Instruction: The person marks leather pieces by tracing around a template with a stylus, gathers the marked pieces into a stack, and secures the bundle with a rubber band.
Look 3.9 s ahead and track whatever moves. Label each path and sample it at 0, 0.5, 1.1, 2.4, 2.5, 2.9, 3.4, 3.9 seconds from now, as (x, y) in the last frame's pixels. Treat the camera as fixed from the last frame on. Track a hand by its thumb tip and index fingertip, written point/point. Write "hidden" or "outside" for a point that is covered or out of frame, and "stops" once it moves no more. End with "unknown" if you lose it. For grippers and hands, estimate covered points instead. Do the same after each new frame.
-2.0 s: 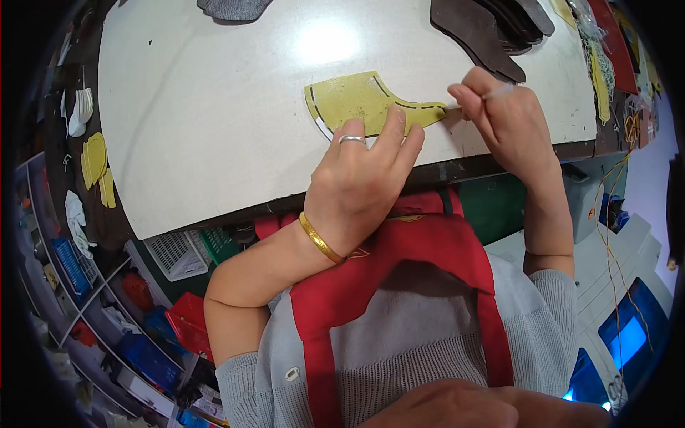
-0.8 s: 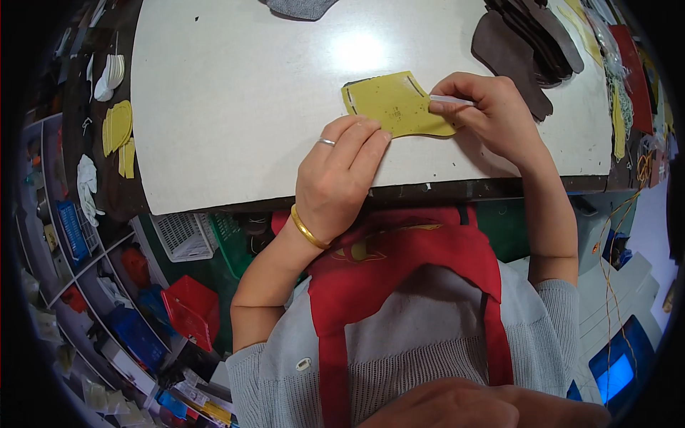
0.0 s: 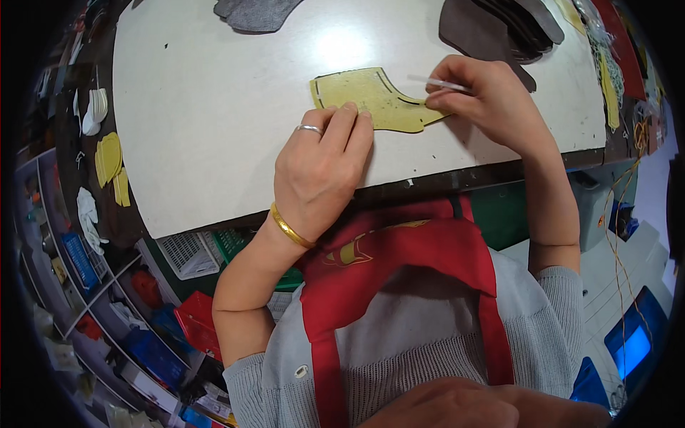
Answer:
yellow slotted template: (369, 101) (372, 100) (367, 98) (487, 29) (496, 24) (367, 98) (357, 102) (359, 102)
white stylus pen: (441, 83) (459, 83) (342, 46) (550, 58) (558, 57) (446, 81) (437, 56) (472, 33)
brown leather piece: hidden hidden hidden (472, 52) (468, 38) stops
brown leather piece: hidden hidden hidden (277, 3) (287, 11) (311, 111) (387, 123) hidden
left hand: (346, 143)/(364, 111) (364, 145)/(392, 113) (400, 155)/(410, 121) (320, 53)/(311, 34) (326, 63)/(317, 45) (347, 151)/(351, 137) (344, 152)/(356, 122) (377, 152)/(387, 116)
right hand: (432, 98)/(435, 86) (448, 90)/(453, 81) (321, 65)/(329, 51) (513, 70)/(513, 67) (524, 63)/(523, 59) (420, 88)/(416, 79) (421, 78)/(421, 73) (430, 46)/(419, 33)

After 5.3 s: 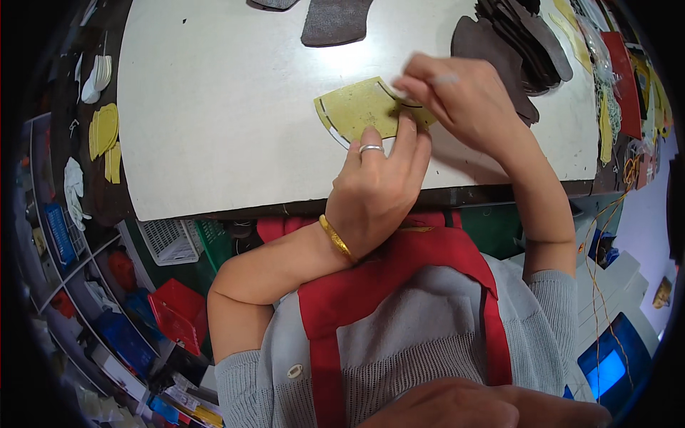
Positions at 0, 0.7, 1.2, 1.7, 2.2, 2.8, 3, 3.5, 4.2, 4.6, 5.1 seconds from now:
yellow slotted template: (366, 110) (424, 69) (407, 83) (368, 122) (373, 120) (368, 120) (373, 122) (371, 120) (370, 119) (435, 90) (482, 39)
white stylus pen: (433, 82) (486, 110) (516, 113) (449, 119) (460, 93) (450, 133) (476, 103) (363, 73) (507, 89) (485, 108) (535, 87)
brown leather piece: hidden (439, 114) (496, 64) (496, 64) (496, 64) (496, 64) (496, 64) (496, 64) (496, 64) (496, 64) hidden
brown leather piece: (336, 19) (336, 19) (378, 128) (397, 152) (411, 146) (404, 155) hidden hidden hidden (444, 123) (476, 75)
stack of brown leather pieces: hidden hidden hidden hidden hidden hidden hidden hidden hidden outside (337, 9)
left hand: (401, 157)/(415, 129) (411, 98)/(413, 89) (356, 163)/(364, 150) (350, 164)/(360, 145) (348, 163)/(366, 135) (367, 172)/(386, 140) (384, 179)/(394, 147) (395, 180)/(411, 148) (397, 166)/(414, 144) (375, 49)/(393, 39) outside
right hand: (402, 85)/(418, 82) (462, 109)/(471, 102) (479, 99)/(472, 93) (428, 119)/(427, 111) (442, 109)/(440, 100) (446, 126)/(445, 119) (433, 96)/(433, 85) (340, 83)/(350, 72) (462, 96)/(464, 103) (472, 119)/(481, 114) (521, 80)/(515, 82)

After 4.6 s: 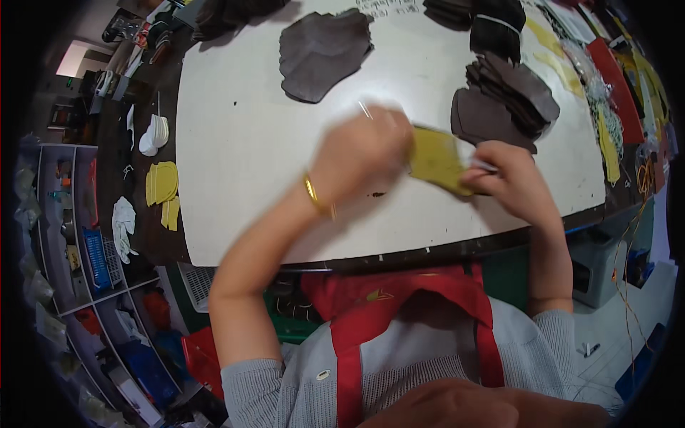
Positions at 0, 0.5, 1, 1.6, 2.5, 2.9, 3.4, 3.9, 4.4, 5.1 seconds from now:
yellow slotted template: (437, 158) (472, 103) (438, 148) (392, 207) (389, 203) (381, 204) (379, 205) (393, 205) stops
white stylus pen: (482, 165) (523, 134) (515, 157) (445, 207) (435, 174) (374, 181) (374, 167) (451, 174) (482, 204) (428, 194)
brown leather piece: (444, 186) (468, 138) (476, 130) stops
stack of brown leather pieces: (324, 53) (354, 98) (342, 132) stops
brown leather piece: hidden hidden (396, 210) (407, 233) hidden hidden hidden hidden hidden hidden
left hand: (385, 131)/(398, 121) (359, 71)/(341, 39) (379, 240)/(384, 227) (375, 242)/(383, 225) (411, 247)/(418, 222) (421, 252)/(423, 226) (418, 247)/(427, 227) (415, 246)/(426, 224) (415, 240)/(430, 220) (403, 234)/(407, 229)
right hand: (471, 178)/(480, 171) (509, 131)/(506, 134) (482, 163)/(477, 160) (430, 209)/(434, 204) (399, 204)/(395, 195) (356, 185)/(362, 171) (350, 184)/(361, 176) (419, 179)/(416, 175) (460, 197)/(476, 203) (439, 196)/(440, 191)

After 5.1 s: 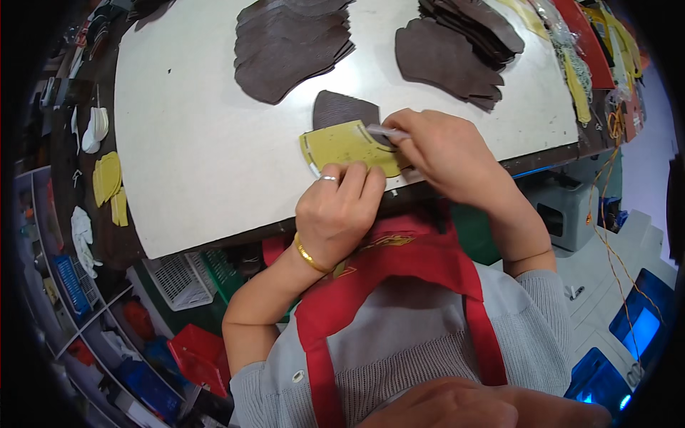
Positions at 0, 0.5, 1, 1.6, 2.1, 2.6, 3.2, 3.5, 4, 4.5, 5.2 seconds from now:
yellow slotted template: (351, 150) (442, 55) (348, 148) (352, 149) (333, 167) (349, 148) (349, 145) (365, 125) (366, 113) (403, 35) (352, 157)
white stylus pen: (387, 133) (514, 74) (404, 148) (432, 136) (324, 143) (396, 107) (405, 118) (425, 128) (446, 107) (499, 58) (416, 152)
brown leather piece: hidden (442, 87) (442, 67) (442, 67) (442, 67) (442, 67) (442, 67) (442, 67) hidden hidden hidden
brown leather piece: (347, 111) (359, 147) (373, 175) hidden hidden hidden hidden (396, 164) (444, 70) stops
brown leather piece: hidden hidden hidden hidden hidden hidden hidden hidden (330, 148) (298, 92) (376, 184)
left hand: (366, 181)/(368, 174) (341, 178)/(348, 161) (334, 187)/(344, 168) (350, 190)/(371, 161) (385, 199)/(382, 165) (379, 187)/(388, 162) (371, 182)/(381, 159) (363, 152)/(369, 134) (335, 196)/(340, 177) (294, 140)/(301, 120) (338, 197)/(341, 184)
right hand: (401, 133)/(401, 129) (477, 76)/(474, 78) (387, 148)/(390, 140) (421, 139)/(425, 131) (320, 158)/(310, 142) (365, 112)/(377, 110) (401, 119)/(409, 121) (414, 129)/(422, 124) (414, 108)/(410, 103) (453, 48)/(444, 43) (393, 153)/(393, 149)

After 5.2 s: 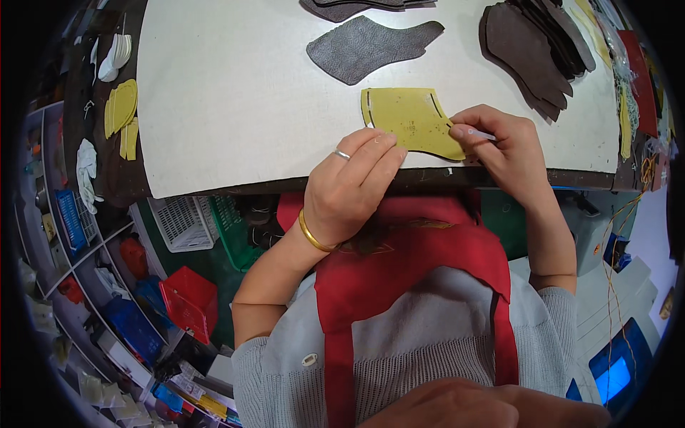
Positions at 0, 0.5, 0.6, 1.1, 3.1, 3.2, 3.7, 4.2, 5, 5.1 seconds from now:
yellow slotted template: (412, 121) (413, 119) (412, 119) (376, 107) (495, 48) (427, 99) (407, 112) stops
white stylus pen: (479, 134) (496, 134) (488, 145) (420, 112) (582, 106) (516, 113) (478, 110) (499, 125) (485, 58) (487, 68)
brown leather piece: (433, 156) hidden hidden hidden (521, 51) stops
brown leather piece: (366, 48) (366, 48) (366, 48) (366, 48) (419, 114) (389, 114) (435, 143) hidden hidden hidden
left hand: (387, 161)/(397, 147) (397, 161)/(437, 138) (400, 163)/(442, 144) (432, 177)/(436, 148) (391, 139)/(398, 118) (395, 153)/(400, 141) (387, 156)/(405, 130) (403, 158)/(436, 132) (438, 161)/(449, 138) (438, 160)/(451, 137)
right hand: (456, 129)/(454, 124) (483, 137)/(483, 132) (485, 140)/(483, 132) (387, 129)/(396, 121) (539, 85)/(535, 81) (484, 104)/(480, 101) (467, 110)/(464, 108) (492, 112)/(496, 101) (436, 65)/(430, 67) (449, 72)/(443, 73)

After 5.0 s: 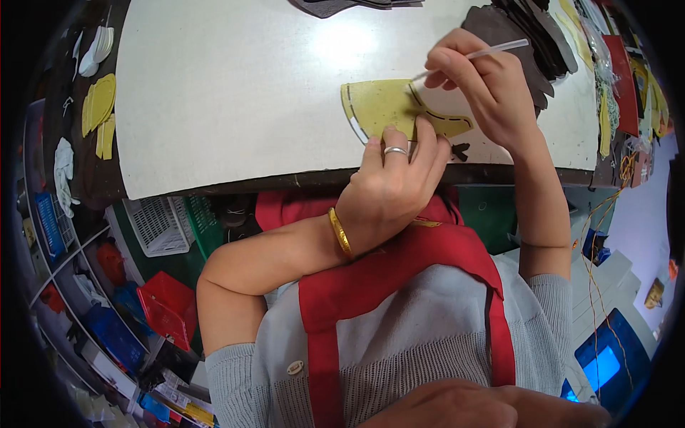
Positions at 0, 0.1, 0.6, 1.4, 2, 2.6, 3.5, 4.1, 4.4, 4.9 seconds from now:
yellow slotted template: (394, 109) (393, 109) (390, 109) (530, 42) (380, 101) (380, 99) (383, 100) (381, 98) (401, 82) (450, 55)
white stylus pen: (471, 57) (472, 66) (518, 112) (580, 94) (446, 106) (465, 111) (450, 42) (504, 62) (463, 98) (542, 90)
brown leather piece: hidden hidden hidden (372, 24) (402, 131) hidden hidden hidden (441, 127) (505, 38)
brown leather piece: hidden hidden hidden hidden hidden hidden hidden hidden outside (389, 101)
left hand: (419, 158)/(431, 135) (419, 157)/(433, 134) (414, 152)/(437, 129) (339, 57)/(358, 41) (355, 144)/(365, 125) (371, 144)/(404, 116) (411, 154)/(426, 127) (402, 145)/(424, 122) (400, 117)/(418, 98) (362, 144)/(371, 131)
right hand: (423, 62)/(415, 64) (435, 69)/(428, 71) (488, 105)/(486, 106) (555, 77)/(549, 70) (427, 105)/(428, 100) (456, 106)/(460, 99) (408, 43)/(404, 48) (470, 70)/(466, 80) (456, 103)/(462, 99) (503, 83)/(494, 79)

